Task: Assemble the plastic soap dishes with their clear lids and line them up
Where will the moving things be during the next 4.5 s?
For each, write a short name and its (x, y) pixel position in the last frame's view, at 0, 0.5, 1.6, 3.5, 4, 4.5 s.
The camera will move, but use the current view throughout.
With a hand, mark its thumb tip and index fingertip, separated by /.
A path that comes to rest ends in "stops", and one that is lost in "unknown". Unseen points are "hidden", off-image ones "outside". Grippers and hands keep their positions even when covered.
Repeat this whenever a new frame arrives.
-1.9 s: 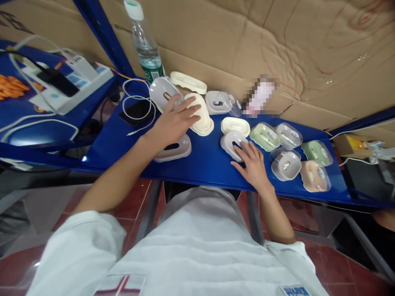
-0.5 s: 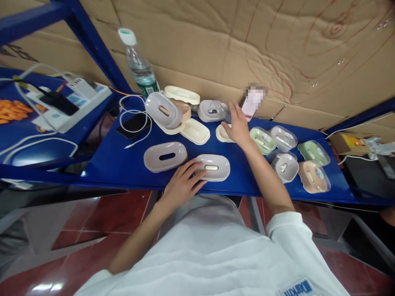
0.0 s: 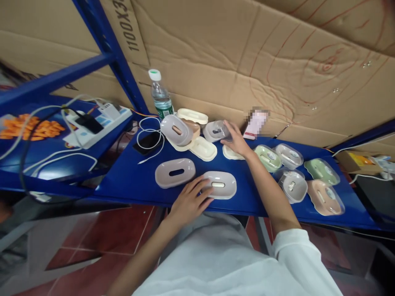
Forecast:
lilac soap dish: (218, 185) (219, 185) (216, 187) hidden (337, 192) (335, 190)
clear lid: (223, 131) (223, 134) (217, 184) hidden (337, 190) (335, 189)
lilac soap dish: (175, 173) (175, 173) (175, 173) (196, 175) (196, 174) (204, 179)
left hand: (210, 198)/(214, 190) (210, 198)/(215, 190) (209, 197)/(209, 181) (192, 188)/(195, 181) (192, 187)/(196, 181) (201, 191)/(205, 185)
right hand: (220, 141)/(224, 121) (220, 147)/(225, 123) (221, 199)/(215, 185) unknown

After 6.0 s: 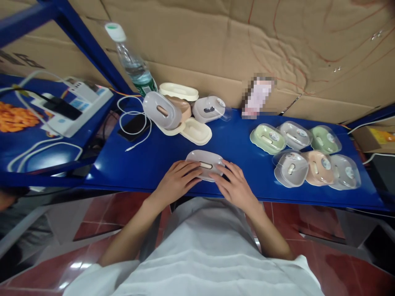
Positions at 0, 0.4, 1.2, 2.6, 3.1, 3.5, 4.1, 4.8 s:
lilac soap dish: (206, 165) (209, 161) (217, 162) (217, 162) (216, 161) (218, 163) (233, 151) (215, 141)
clear lid: (215, 108) (215, 108) (222, 117) (217, 158) (217, 158) (218, 160) (233, 149) (215, 138)
cream soap dish base: (196, 132) (196, 132) (196, 132) (196, 132) (196, 132) (196, 132) (195, 159) (215, 181)
left hand: (199, 178)/(204, 173) (206, 155)/(211, 147) (219, 124)/(225, 116) (208, 172)/(216, 163) (208, 172)/(214, 162) (197, 165)/(199, 151) (202, 178)/(211, 174) (210, 192)/(213, 187)
right hand: (218, 183)/(210, 175) (219, 177)/(216, 166) (221, 176)/(224, 158) (224, 175)/(222, 160) (224, 176)/(222, 159) (224, 175)/(224, 160) (235, 167)/(242, 151) (228, 171)/(231, 154)

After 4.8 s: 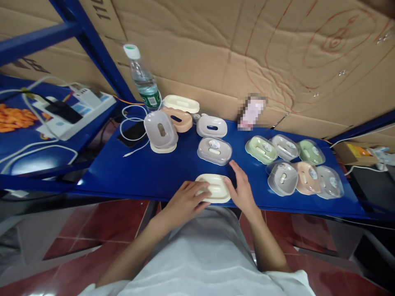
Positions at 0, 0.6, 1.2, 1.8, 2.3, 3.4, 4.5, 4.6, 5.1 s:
cream soap dish base: (214, 188) (198, 179) (197, 176) (191, 175) (192, 184) hidden hidden hidden hidden
lilac soap dish: (212, 127) (212, 127) (212, 125) (210, 118) (200, 175) (207, 178) (211, 177) (212, 177) (216, 176)
clear lid: hidden hidden hidden hidden (207, 120) (207, 120) (219, 116) (221, 116) (216, 172)
left hand: (208, 200)/(211, 195) (196, 191)/(196, 185) (196, 191)/(197, 184) (196, 189)/(196, 185) (193, 191)/(194, 182) (174, 150)/(166, 135) unknown
right hand: (226, 180)/(229, 163) (222, 178)/(220, 169) (226, 131)/(216, 123) (202, 129)/(204, 117) (194, 190)/(192, 175) (212, 193)/(209, 180) (213, 192)/(211, 179) (213, 192)/(211, 177) (219, 188)/(234, 164)

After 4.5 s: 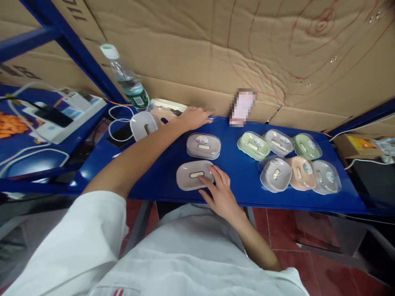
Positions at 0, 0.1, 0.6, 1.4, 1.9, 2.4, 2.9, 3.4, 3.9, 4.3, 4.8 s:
lilac soap dish: (195, 175) (195, 175) (198, 173) (194, 176) (210, 180) (209, 166) (211, 169) (227, 152) stops
clear lid: (206, 113) (207, 112) (198, 169) (194, 173) (211, 179) (210, 165) (212, 167) (227, 151) stops
lilac soap dish: (144, 127) (144, 127) (144, 127) (144, 127) (144, 127) (144, 127) (144, 127) (144, 127) (158, 151) (179, 168) (191, 171)
cream soap dish base: (150, 149) (150, 149) (150, 149) (150, 149) (150, 149) (150, 149) (150, 149) (150, 149) (168, 167) (181, 188) (193, 185)
right hand: (201, 190)/(199, 177) (201, 190)/(199, 175) (206, 186)/(219, 162) (202, 189)/(205, 166) (238, 187)/(246, 166) (274, 188)/(281, 177) (270, 193)/(287, 182) (249, 198)/(253, 185) (205, 185)/(201, 169) (191, 189)/(191, 167) (197, 192)/(197, 179)

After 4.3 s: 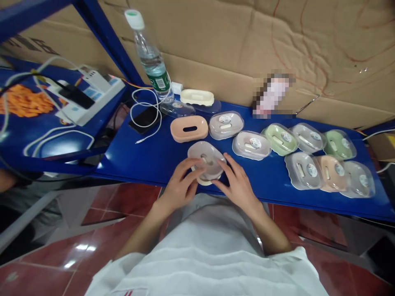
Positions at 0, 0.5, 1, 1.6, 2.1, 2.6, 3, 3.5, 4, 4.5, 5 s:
lilac soap dish: (207, 160) (216, 164) (213, 166) (224, 165) (225, 166) (226, 165) (227, 169) (227, 172) (221, 172) (193, 163) (176, 160)
cream soap dish base: (206, 180) (216, 177) hidden hidden hidden hidden hidden hidden hidden hidden hidden
clear lid: (177, 109) (177, 109) (177, 109) (177, 109) (183, 110) (216, 143) (227, 165) (227, 170) (222, 171) (193, 161) (175, 157)
left hand: (195, 178)/(208, 170) (208, 179)/(214, 167) (204, 179)/(207, 172) (190, 146)/(193, 132) (179, 109)/(181, 103) (205, 157)/(213, 148) (221, 184)/(229, 172) (218, 186)/(224, 175) (214, 183)/(218, 176) (186, 179)/(187, 169) (174, 174)/(169, 163)
right hand: (214, 180)/(215, 159) (220, 184)/(220, 172) (226, 183)/(217, 175) (225, 186)/(227, 163) (227, 183)/(228, 161) (232, 182)/(247, 160) (233, 182)/(235, 162) (237, 189)/(237, 174) (231, 187)/(229, 169) (226, 185)/(227, 164) (225, 184)/(221, 170)

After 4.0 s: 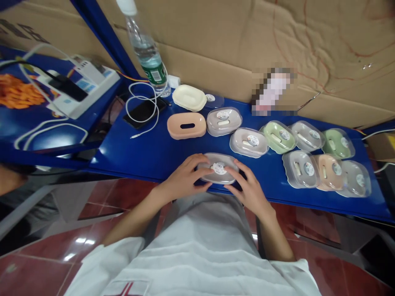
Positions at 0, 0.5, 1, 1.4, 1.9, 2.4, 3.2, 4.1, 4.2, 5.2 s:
lilac soap dish: (218, 169) (188, 160) (169, 156) (170, 155) (151, 147) (147, 145) stops
clear lid: (218, 168) (187, 158) (168, 154) (169, 153) (149, 146) (146, 142) stops
peach soap dish: (186, 126) (186, 126) (186, 126) (186, 126) (186, 126) (186, 126) (186, 126) (186, 126) (186, 126) (195, 120)
cream soap dish base: (189, 98) (189, 98) (189, 98) (189, 98) (189, 98) (189, 93) (196, 94) (216, 160) stops
left hand: (210, 180)/(214, 173) (182, 175)/(182, 165) (169, 170)/(164, 159) (170, 168)/(165, 157) (164, 160)/(162, 143) (195, 108)/(210, 95) (193, 107)/(198, 95) (212, 176)/(217, 170) (214, 175)/(219, 166) (199, 134)/(205, 126)
right hand: (228, 184)/(226, 166) (222, 182)/(224, 161) (221, 181)/(217, 166) (221, 181)/(217, 168) (221, 181)/(217, 167) (221, 181)/(217, 168) (222, 181)/(218, 168) (225, 179)/(221, 166) (225, 178)/(221, 169) (226, 178)/(225, 162)

